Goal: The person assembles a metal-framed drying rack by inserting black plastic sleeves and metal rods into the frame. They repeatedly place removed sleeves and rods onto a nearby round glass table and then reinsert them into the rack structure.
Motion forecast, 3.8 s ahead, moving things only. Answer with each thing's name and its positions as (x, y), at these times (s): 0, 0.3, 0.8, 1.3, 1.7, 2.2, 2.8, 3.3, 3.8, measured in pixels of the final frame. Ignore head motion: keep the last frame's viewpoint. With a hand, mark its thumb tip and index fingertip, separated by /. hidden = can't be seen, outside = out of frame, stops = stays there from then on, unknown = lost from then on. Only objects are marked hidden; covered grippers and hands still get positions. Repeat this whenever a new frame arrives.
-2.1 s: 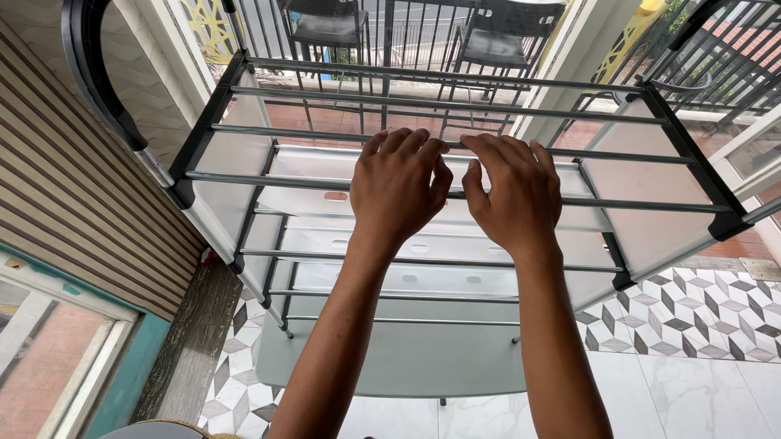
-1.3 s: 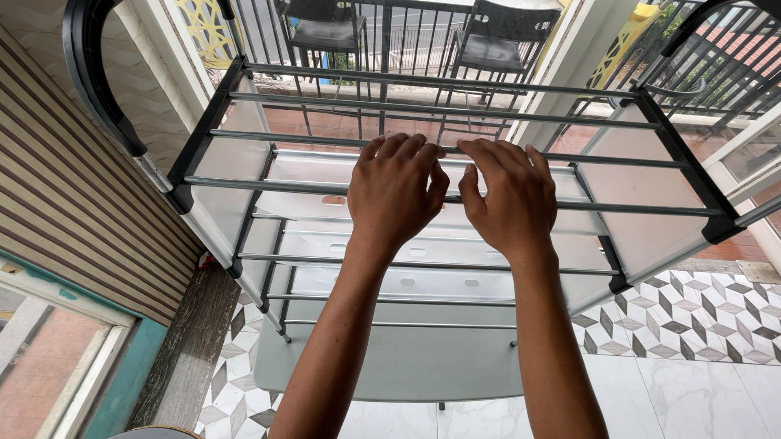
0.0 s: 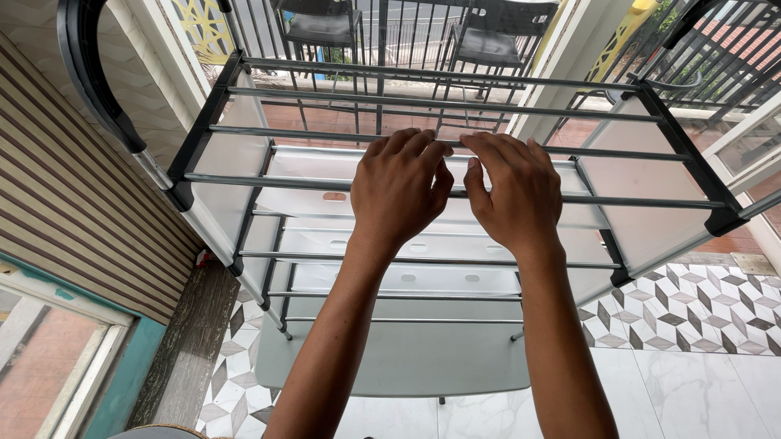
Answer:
black U-shaped plastic handle: (691, 19) (691, 19) (691, 19) (691, 19) (691, 19) outside outside outside outside
left hand: (437, 161)/(440, 155) (441, 200)/(460, 192) (418, 297)/(440, 256) (414, 303)/(423, 257) (565, 345)/(591, 326) outside outside outside/(774, 227) outside/(772, 233)
right hand: (474, 160)/(466, 141) (478, 195)/(462, 168) (455, 282)/(452, 247) (507, 302)/(488, 288) outside/(770, 306) outside outside outside outside

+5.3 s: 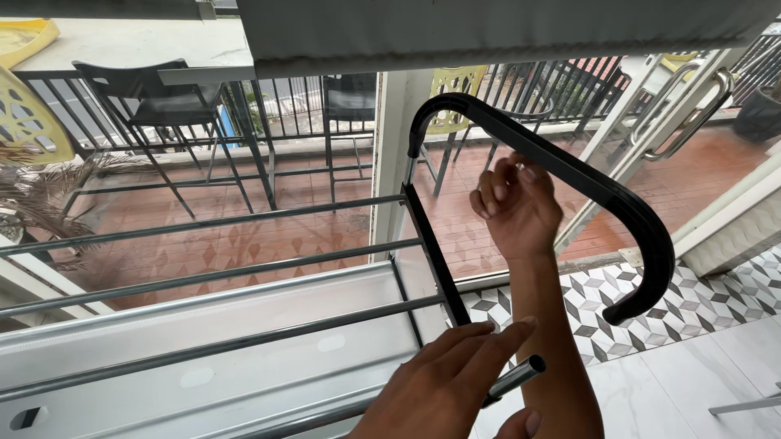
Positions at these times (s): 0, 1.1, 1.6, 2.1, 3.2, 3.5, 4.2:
black U-shaped plastic handle: (549, 156) (617, 191) (616, 194) (636, 151) (669, 277) (649, 328) outside
left hand: (538, 406)/(522, 321) (463, 202)/(449, 202) (463, 206)/(449, 206) (468, 206)/(454, 201) (470, 211)/(445, 182) (515, 321)/(509, 254) outside
right hand: (528, 171)/(510, 164) (482, 137)/(475, 113) (484, 137)/(482, 105) (511, 115)/(491, 134) (521, 305)/(522, 320) (518, 379)/(522, 395) outside

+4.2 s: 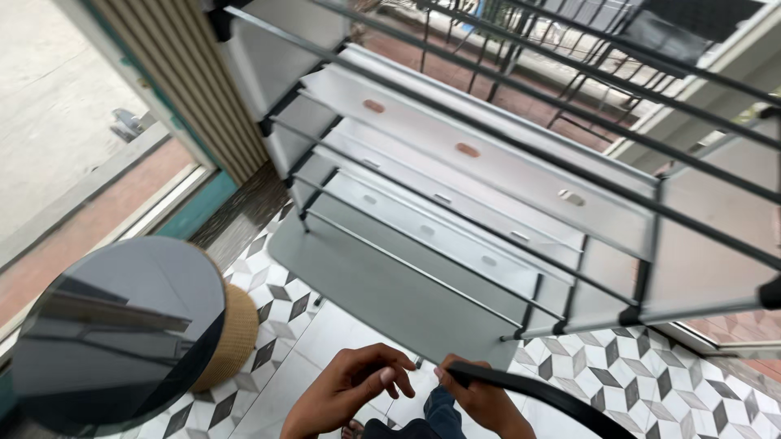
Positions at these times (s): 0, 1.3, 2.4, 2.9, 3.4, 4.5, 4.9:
black U-shaped plastic handle: (537, 390) outside (3, 249) outside outside hidden hidden
left hand: (396, 364)/(413, 364) (117, 407)/(107, 400) (63, 320)/(58, 311) (126, 379)/(130, 360) (199, 316)/(210, 299) outside outside
right hand: (441, 372)/(449, 381) (196, 315)/(184, 308) (151, 276)/(146, 259) (197, 353)/(199, 328) (251, 337)/(251, 323) outside outside

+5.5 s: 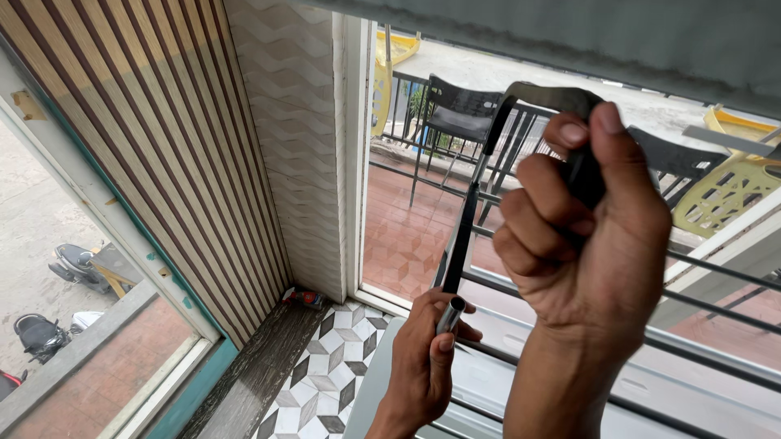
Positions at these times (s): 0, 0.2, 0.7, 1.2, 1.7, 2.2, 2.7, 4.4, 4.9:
black U-shaped plastic handle: (559, 102) (506, 142) (455, 151) (470, 172) (459, 219) (398, 127) (396, 125) outside outside
left hand: (442, 324)/(464, 314) (450, 322)/(469, 318) (458, 320)/(476, 309) (455, 211)/(452, 191) (557, 122)/(542, 123) (556, 86)/(528, 134) (548, 80)/(528, 131) outside outside
right hand: (582, 131)/(531, 163) (508, 163)/(460, 182) (423, 217)/(392, 245) (540, 218)/(550, 211) (492, 179)/(487, 186) (495, 177)/(494, 199) (491, 174)/(489, 198) outside outside

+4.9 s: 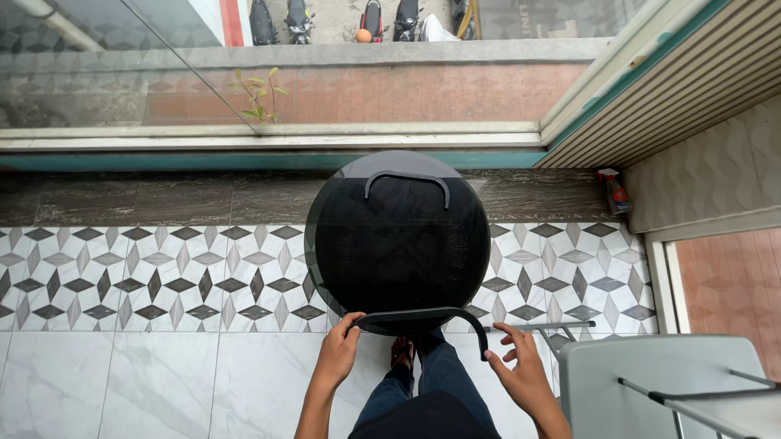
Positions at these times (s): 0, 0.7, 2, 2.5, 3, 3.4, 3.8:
black U-shaped plastic handle: (408, 176) (408, 176) (406, 165) (400, 146) (397, 142) stops
black U-shaped plastic handle: (417, 315) (408, 201) (403, 151) (397, 136) stops
left hand: (356, 326)/(364, 318) (370, 221)/(368, 212) (373, 187)/(369, 181) (369, 169)/(365, 162) (368, 169)/(364, 164) (370, 175)/(362, 166) (369, 175)/(363, 168)
right hand: (485, 353)/(494, 324) (457, 246)/(457, 241) (441, 197)/(448, 195) (438, 182)/(445, 180) stops

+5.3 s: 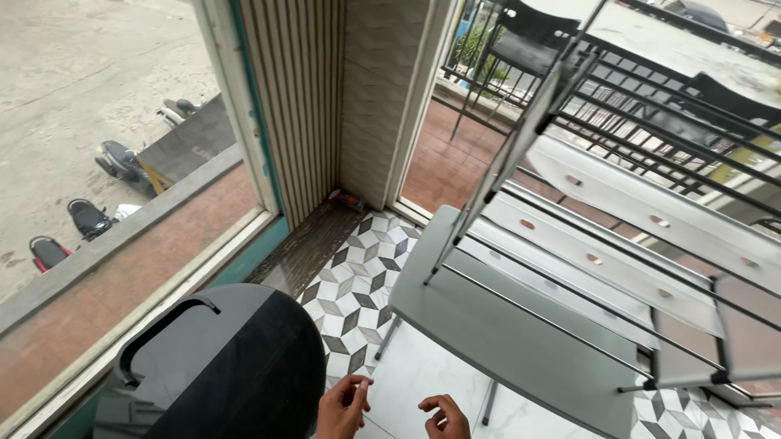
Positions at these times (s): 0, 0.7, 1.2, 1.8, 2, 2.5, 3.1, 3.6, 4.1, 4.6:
short metal rod: hidden (541, 180) (563, 109) (554, 108) (555, 111) (553, 112) (556, 105) (638, 66) (604, 109) (659, 169)
left hand: (364, 382)/(370, 386) (555, 182)/(547, 152) (561, 138)/(559, 119) (547, 137)/(545, 130) (544, 139)/(543, 134) (541, 141)/(540, 142) (542, 142)/(543, 137) (546, 133)/(549, 118) (572, 129)/(576, 96) (659, 176)/(663, 148)
right hand: (435, 421)/(423, 411) (637, 185)/(622, 156) (582, 69)/(573, 91) (574, 64)/(564, 103) (568, 68)/(565, 105) (572, 71)/(560, 104) (587, 63)/(579, 98) (709, 3)/(687, 34) (645, 77)/(620, 81) (713, 134)/(672, 140)

